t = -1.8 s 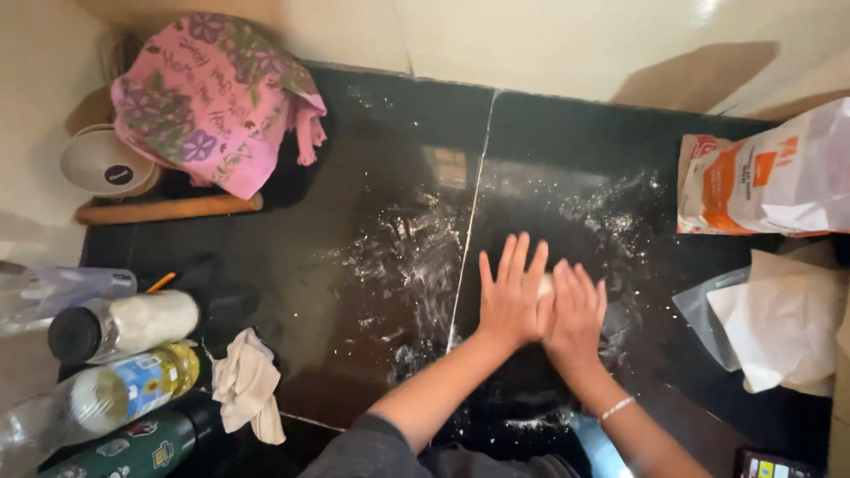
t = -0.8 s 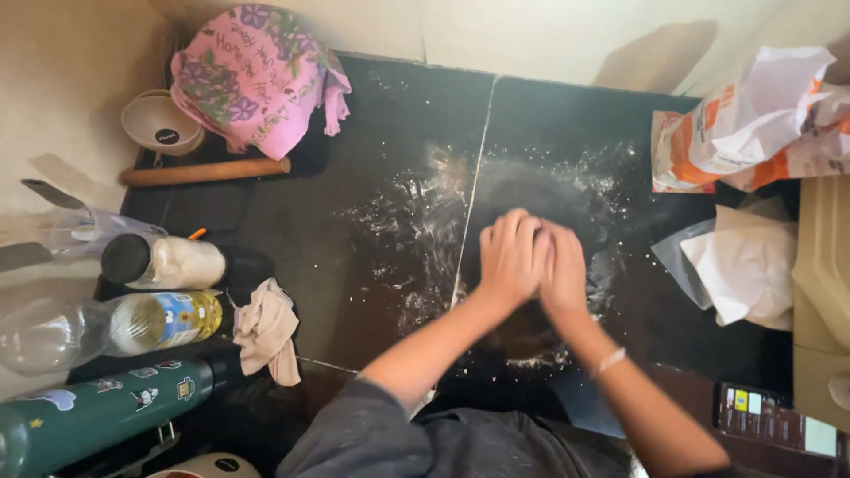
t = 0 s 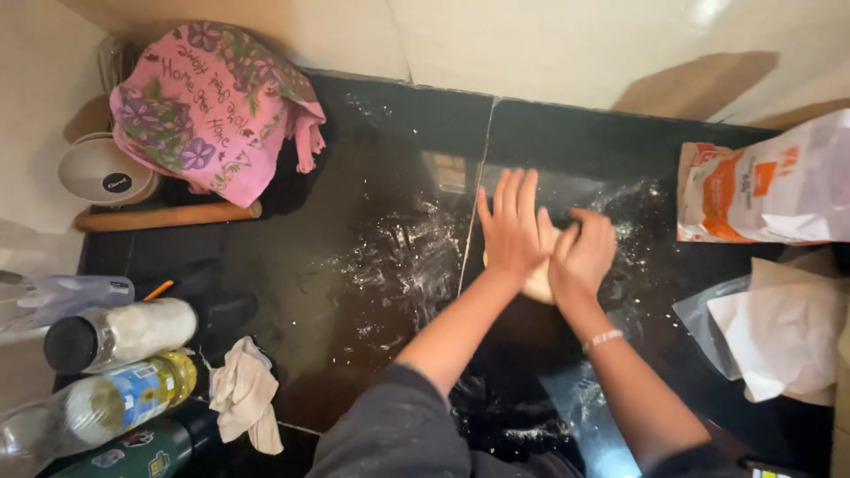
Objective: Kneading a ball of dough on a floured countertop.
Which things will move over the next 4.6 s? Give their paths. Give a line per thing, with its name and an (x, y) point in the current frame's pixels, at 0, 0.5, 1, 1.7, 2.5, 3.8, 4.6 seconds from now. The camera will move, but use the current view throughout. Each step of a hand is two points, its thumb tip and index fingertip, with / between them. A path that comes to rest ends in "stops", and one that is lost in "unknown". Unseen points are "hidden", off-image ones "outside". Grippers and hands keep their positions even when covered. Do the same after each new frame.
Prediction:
pale ball of dough: (538, 264) (544, 278) (550, 346) (540, 247) (538, 351) (543, 297) (536, 291)
left hand: (542, 209)/(534, 171) (559, 199)/(545, 234) (554, 361)/(555, 312) (552, 178)/(562, 195) (548, 370)/(549, 339) (519, 284)/(522, 252) (531, 291)/(531, 299)
right hand: (573, 225)/(570, 212) (594, 247)/(591, 252) (552, 356)/(554, 327) (571, 216)/(570, 230) (546, 372)/(548, 350) (557, 274)/(550, 256) (544, 306)/(551, 301)

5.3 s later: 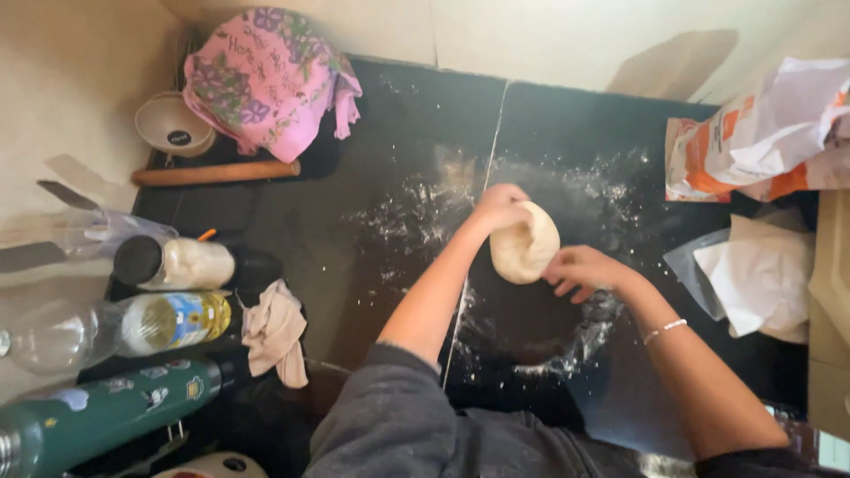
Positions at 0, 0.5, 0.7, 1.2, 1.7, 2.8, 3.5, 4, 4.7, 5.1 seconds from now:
pale ball of dough: (525, 243) (524, 301) (526, 283) (532, 218) (536, 240) (553, 207) (552, 261) (546, 236) (560, 237) (581, 257)
left hand: (533, 218)/(526, 203) (528, 316)/(522, 321) (534, 287)/(527, 295) (543, 198)/(546, 198) (531, 210)/(547, 198) (549, 191)/(543, 167) (540, 270)/(539, 251) (550, 225)/(546, 233) (556, 183)/(554, 198) (608, 251)/(588, 228)
right hand: (549, 274)/(552, 274) (538, 330)/(540, 331) (542, 306)/(549, 310) (553, 207)/(552, 212) (563, 232)/(564, 187) (552, 208)/(574, 213) (571, 287)/(567, 273) (553, 253)/(563, 254) (558, 255)/(562, 263) (606, 271)/(610, 255)

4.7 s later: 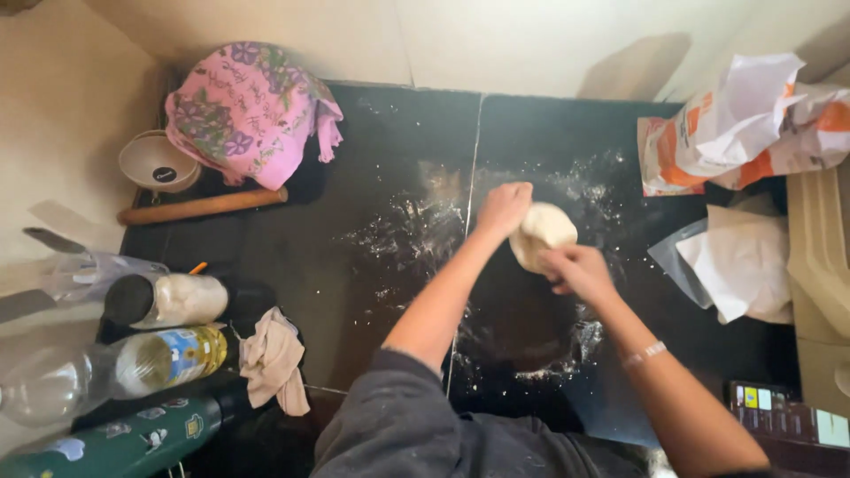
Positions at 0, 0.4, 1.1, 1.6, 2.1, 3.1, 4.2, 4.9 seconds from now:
pale ball of dough: (543, 238) (564, 255) (556, 268) (498, 274) (513, 260) (507, 287) (567, 290) (510, 289)
left hand: (534, 185)/(534, 199) (590, 246)/(568, 226) (566, 261)/(561, 257) (418, 291)/(422, 275) (511, 263)/(501, 235) (479, 278)/(488, 269) (602, 297)/(587, 262) (484, 297)/(497, 294)
right hand: (542, 255)/(547, 263) (591, 267)/(593, 250) (573, 249)/(558, 245) (471, 260)/(478, 253) (516, 277)/(506, 268) (506, 299)/(507, 295) (605, 324)/(602, 320) (501, 295)/(513, 307)

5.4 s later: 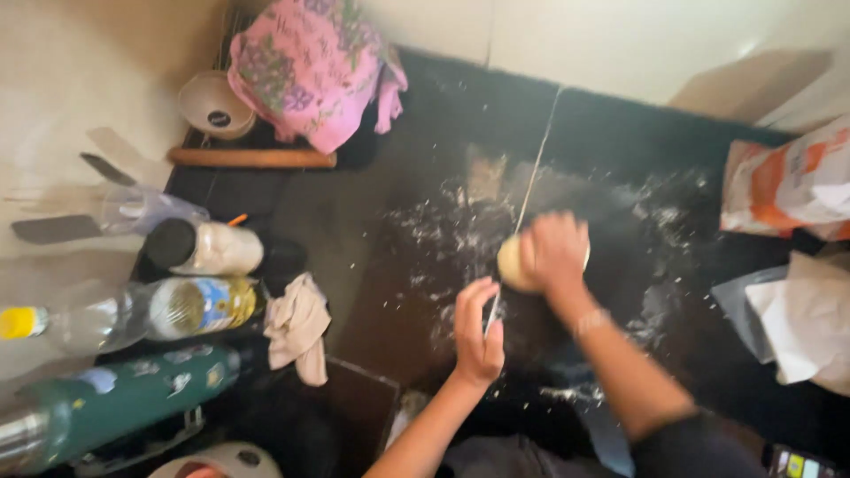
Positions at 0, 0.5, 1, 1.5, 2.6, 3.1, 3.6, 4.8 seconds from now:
pale ball of dough: (537, 260) (599, 310) (628, 274) (529, 284) (639, 276) (594, 302) (533, 248) (631, 229)
left hand: (497, 321)/(501, 287) (657, 324)/(656, 273) (679, 262)/(660, 260) (473, 317)/(489, 305) (677, 251)/(661, 245) (597, 305)/(584, 315) (460, 301)/(475, 300) (676, 191)/(666, 178)
right hand: (525, 231)/(537, 237) (686, 374)/(672, 370) (693, 359)/(690, 345) (520, 263)/(533, 274) (733, 383)/(725, 394) (615, 353)/(619, 334) (503, 217)/(516, 227) (715, 355)/(705, 363)

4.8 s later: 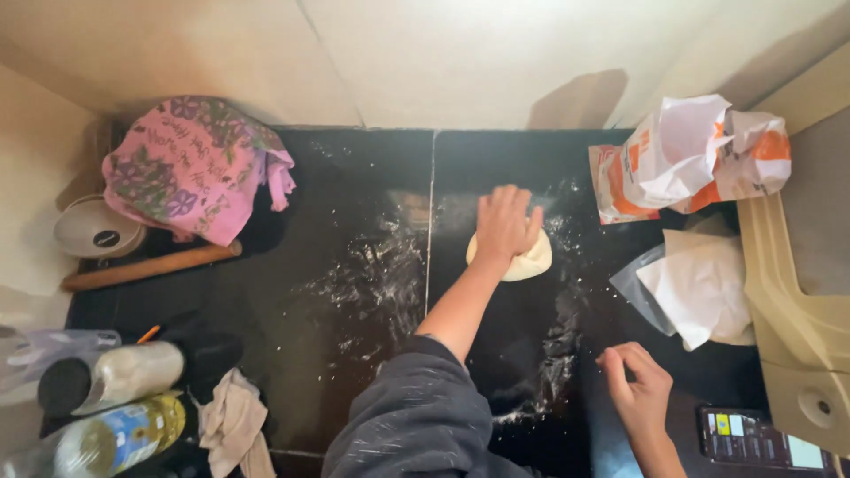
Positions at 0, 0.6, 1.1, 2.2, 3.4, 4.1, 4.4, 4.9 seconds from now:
pale ball of dough: (511, 252) (449, 345) (418, 281) (545, 274) (459, 321) (494, 279) (460, 333) (424, 276)
left hand: (537, 209)/(527, 199) (422, 356)/(430, 371) (341, 405)/(351, 384) (570, 260)/(557, 260) (458, 340)/(447, 304) (532, 253)/(518, 252) (463, 347)/(457, 356) (341, 399)/(349, 386)
right hand: (609, 356)/(603, 366) (440, 369)/(449, 363) (388, 237)/(403, 242) (606, 367)/(601, 356) (464, 374)/(468, 348) (567, 381)/(561, 364) (454, 388)/(460, 385) (400, 234)/(409, 234)

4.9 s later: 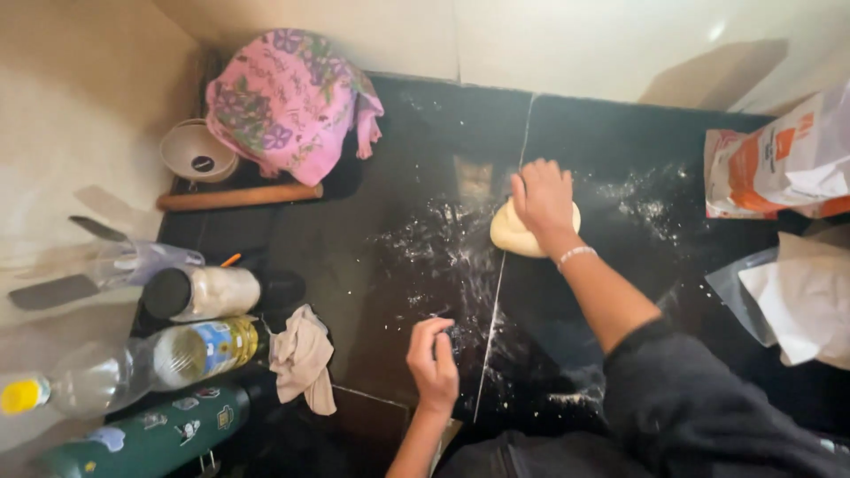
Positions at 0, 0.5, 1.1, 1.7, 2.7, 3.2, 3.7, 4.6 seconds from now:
pale ball of dough: (533, 227) (583, 305) (596, 262) (585, 285) (566, 263) (562, 278) (567, 255) (564, 258)
left hand: (444, 338)/(453, 327) (579, 311)/(573, 283) (587, 274)/(580, 243) (595, 291)/(578, 261) (583, 326)/(579, 286) (583, 366)/(583, 316) (575, 350)/(577, 290) (582, 356)/(584, 297)
right hand: (514, 178)/(524, 179) (564, 335)/(583, 349) (596, 282)/(594, 274) (605, 280)/(594, 267) (594, 205)/(580, 226) (559, 258)/(570, 277) (571, 185)/(576, 192) (540, 227)/(556, 240)

